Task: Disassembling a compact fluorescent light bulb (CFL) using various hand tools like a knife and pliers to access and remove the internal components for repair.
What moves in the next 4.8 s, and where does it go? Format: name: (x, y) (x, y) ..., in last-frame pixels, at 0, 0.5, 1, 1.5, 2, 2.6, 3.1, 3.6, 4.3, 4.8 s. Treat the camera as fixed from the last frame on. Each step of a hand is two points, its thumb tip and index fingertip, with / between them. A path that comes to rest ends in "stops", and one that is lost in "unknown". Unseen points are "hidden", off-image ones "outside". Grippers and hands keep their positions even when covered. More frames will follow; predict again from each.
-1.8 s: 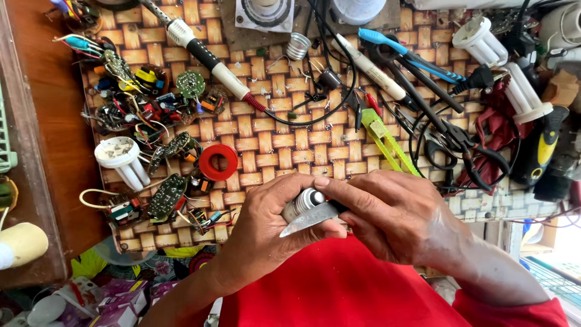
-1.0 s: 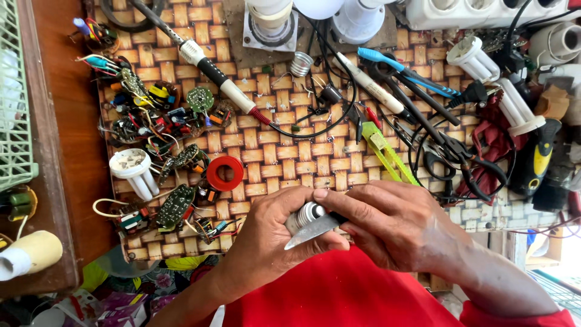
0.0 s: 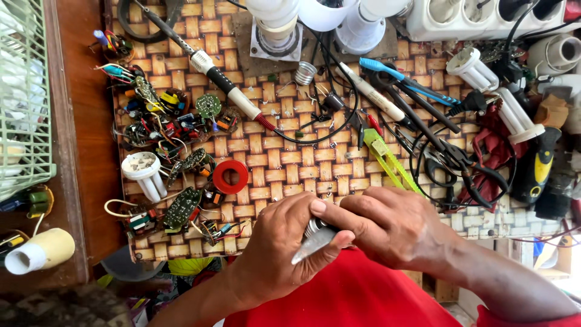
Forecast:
white U-tube CFL bulb: (304, 237) (303, 222) (301, 208) (302, 203) (302, 205) (303, 225) (299, 224) (302, 218) (297, 218) (296, 213)
knife with dark handle: (326, 235) (318, 201) (319, 188) (323, 185) (348, 163) (365, 171) (364, 205) (359, 204) (348, 207) (358, 168)
metal bulb screw cap with black tip: (315, 225) (312, 194) (310, 198) (313, 192) (316, 190) (321, 217) (316, 213) (316, 207) (312, 205) (310, 204)
left hand: (349, 237)/(321, 225) (340, 207)/(321, 207) (339, 194)/(326, 187) (341, 198)/(325, 173) (342, 204)/(337, 186) (348, 232)/(346, 210) (346, 221)/(336, 197) (336, 209)/(325, 178) (335, 204)/(321, 187) (336, 205)/(321, 186)
right hand: (338, 231)/(319, 205) (341, 201)/(318, 181) (344, 197)/(319, 173) (350, 194)/(330, 170) (360, 180)/(350, 149) (361, 182)/(360, 153) (383, 211)/(368, 190) (373, 211)/(361, 187) (358, 219)/(338, 194) (367, 189)/(355, 156)

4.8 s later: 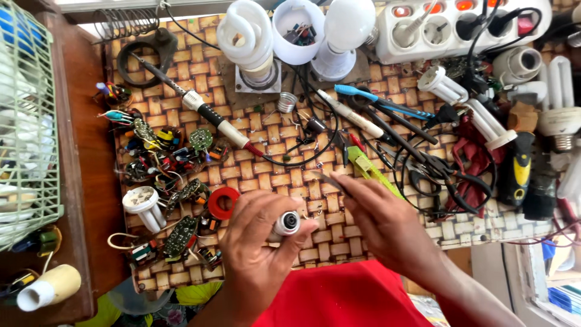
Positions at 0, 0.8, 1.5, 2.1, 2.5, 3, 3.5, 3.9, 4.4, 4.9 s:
white U-tube CFL bulb: (275, 233) (278, 199) (272, 194) (270, 193) (277, 199) (279, 201) (282, 181) (294, 178) (299, 165) (306, 142)
metal bulb screw cap with black tip: (288, 223) (274, 174) (270, 168) (265, 168) (277, 172) (287, 174) (295, 156) (308, 158) (317, 144) (327, 127)
dark ring-jaw crimping pliers: (386, 119) (389, 112) (416, 109) (450, 77) (447, 101) (342, 143) (329, 158) (340, 162) (345, 155) (353, 138)
blue toothbrush: (382, 102) (382, 102) (401, 78) (387, 125) stops
left hand: (312, 223)/(297, 206) (302, 193)/(288, 170) (295, 191)/(288, 165) (292, 190)/(285, 162) (301, 199)/(297, 177) (308, 205)/(298, 178) (312, 184)/(290, 147) (328, 187)/(315, 151) (334, 178)/(324, 161) (341, 156)/(326, 128)
right hand: (348, 205)/(334, 175) (388, 124)/(387, 120) (406, 125)/(414, 117) (452, 105)/(462, 111) (462, 114)/(447, 105) (339, 178)/(339, 153) (346, 166)/(313, 158) (355, 164)/(325, 152) (365, 159)/(332, 146) (360, 144)/(349, 134)

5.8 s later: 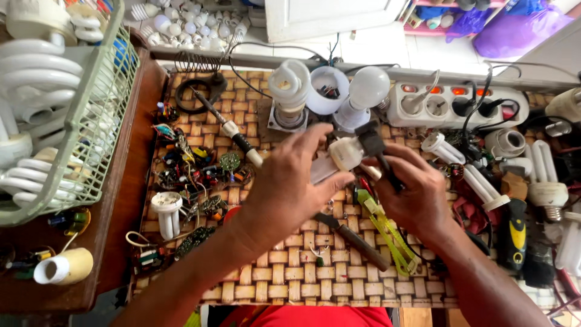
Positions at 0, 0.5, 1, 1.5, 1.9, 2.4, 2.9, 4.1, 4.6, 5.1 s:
white U-tube CFL bulb: (336, 159) (340, 159) (335, 177) (327, 184) (323, 185) (321, 185) (319, 189) (320, 183) (320, 177) (325, 194)
metal bulb screw cap with black tip: (363, 145) (359, 147) (352, 162) (345, 169) (340, 169) (335, 170) (335, 171) (336, 175) (336, 167) (345, 189)
dark ring-jaw crimping pliers: (381, 161) (378, 163) (369, 179) (363, 182) (361, 182) (360, 183) (362, 185) (388, 162) (399, 153) (396, 164)
left hand: (352, 179)/(332, 129) (362, 184)/(341, 133) (347, 178)/(334, 157) (343, 184)/(334, 171) (340, 184)/(332, 167) (345, 185)/(330, 172) (342, 192)/(334, 180) (350, 195)/(333, 193) (347, 189)/(331, 173) (344, 198)/(340, 178)
right hand: (369, 169)/(367, 160) (370, 168)/(364, 162) (374, 188)/(369, 155) (370, 184)/(367, 158) (368, 183)/(365, 158) (368, 181)/(365, 159) (370, 183)/(365, 165) (387, 165)/(402, 134) (397, 162)/(405, 138) (354, 208)/(350, 181)

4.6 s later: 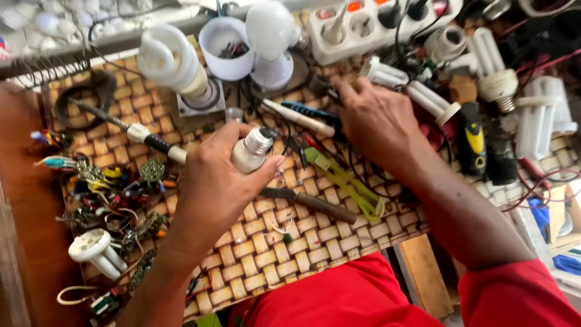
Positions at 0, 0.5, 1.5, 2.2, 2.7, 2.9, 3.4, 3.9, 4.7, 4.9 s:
white U-tube CFL bulb: (246, 158) (261, 174) (196, 198) (266, 178) (251, 166) (251, 167) (267, 168) (274, 161) stops
metal bulb screw cap with black tip: (261, 140) (281, 161) (288, 166) (274, 172) (289, 151) hidden hidden hidden hidden hidden
dark ring-jaw crimping pliers: (334, 95) (328, 109) stops
left hand: (280, 160)/(257, 149) (285, 169)/(269, 151) (261, 159)/(261, 159) (273, 176)/(261, 162) (278, 164)/(253, 150) (282, 171)/(261, 156) (282, 175)/(283, 146) (281, 172)/(278, 131) (291, 169)/(287, 137) (293, 162)/(285, 126)
right hand: (335, 107)/(336, 76) (286, 183)/(279, 151) (276, 188)/(273, 157) (276, 179)/(268, 174) (278, 169)/(279, 139) (284, 176)/(279, 158) (286, 166)/(285, 159) (289, 160)/(288, 156) (296, 160)/(292, 150) (296, 158)/(297, 154)

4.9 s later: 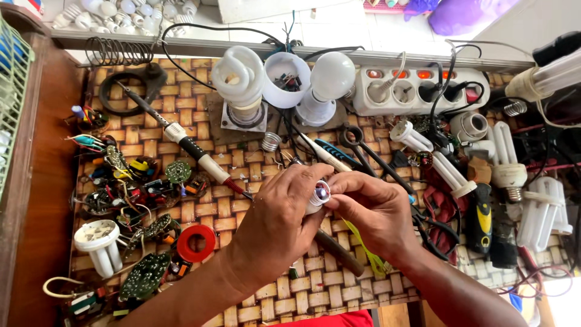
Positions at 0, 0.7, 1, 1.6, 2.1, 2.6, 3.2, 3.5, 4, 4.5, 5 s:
white U-tube CFL bulb: (313, 203) (310, 211) (306, 216) (289, 204) (283, 208) (273, 197) (270, 200) (269, 206) (273, 208) (277, 211) (281, 215)
knife with dark handle: (325, 241) (325, 241) (325, 241) (325, 241) (325, 241) (325, 241) (317, 232) (344, 190) (316, 193) (309, 193) hidden
left hand: (328, 206)/(332, 171) (329, 217)/(334, 182) (323, 229)/(332, 197) (320, 206)/(310, 190) (292, 164)/(307, 176) (279, 152)/(294, 162) (273, 149)/(293, 168) (277, 151)/(298, 172) (284, 157)/(299, 174) (286, 162)/(297, 182) (285, 163)/(299, 183)
right hand: (328, 201)/(331, 198) (338, 202)/(336, 195) (331, 212)/(333, 198) (394, 147)/(390, 144) (358, 178)/(362, 168) (358, 189)/(362, 180) (320, 240)/(313, 221) (353, 203)/(334, 193) (320, 204)/(308, 176) (319, 203)/(304, 174) (324, 200)/(301, 181)

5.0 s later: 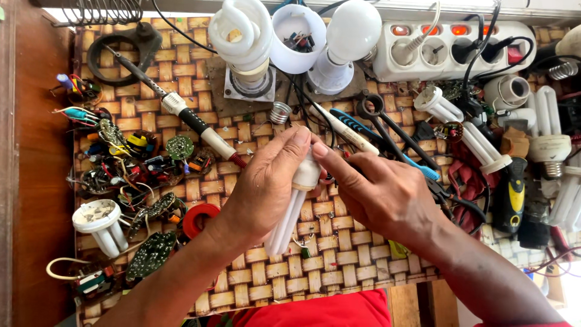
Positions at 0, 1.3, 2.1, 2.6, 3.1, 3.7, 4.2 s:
white U-tube CFL bulb: (299, 190) (300, 192) (313, 155) (317, 193) (291, 171) (272, 190) (282, 183)
knife with dark handle: hidden (367, 154) (415, 267) (409, 202) (403, 183) (398, 158) (383, 175)
left hand: (303, 132)/(319, 154) (322, 165)/(333, 163) (310, 116)/(308, 107) (297, 198)/(318, 170) (299, 201)/(309, 178) (273, 177)/(309, 189) (295, 192)/(299, 179)
right hand: (345, 173)/(322, 153) (361, 161)/(340, 130) (327, 193)/(330, 171) (352, 188)/(349, 152) (397, 136)/(370, 121) (375, 132)/(350, 130) (371, 171)/(353, 148)

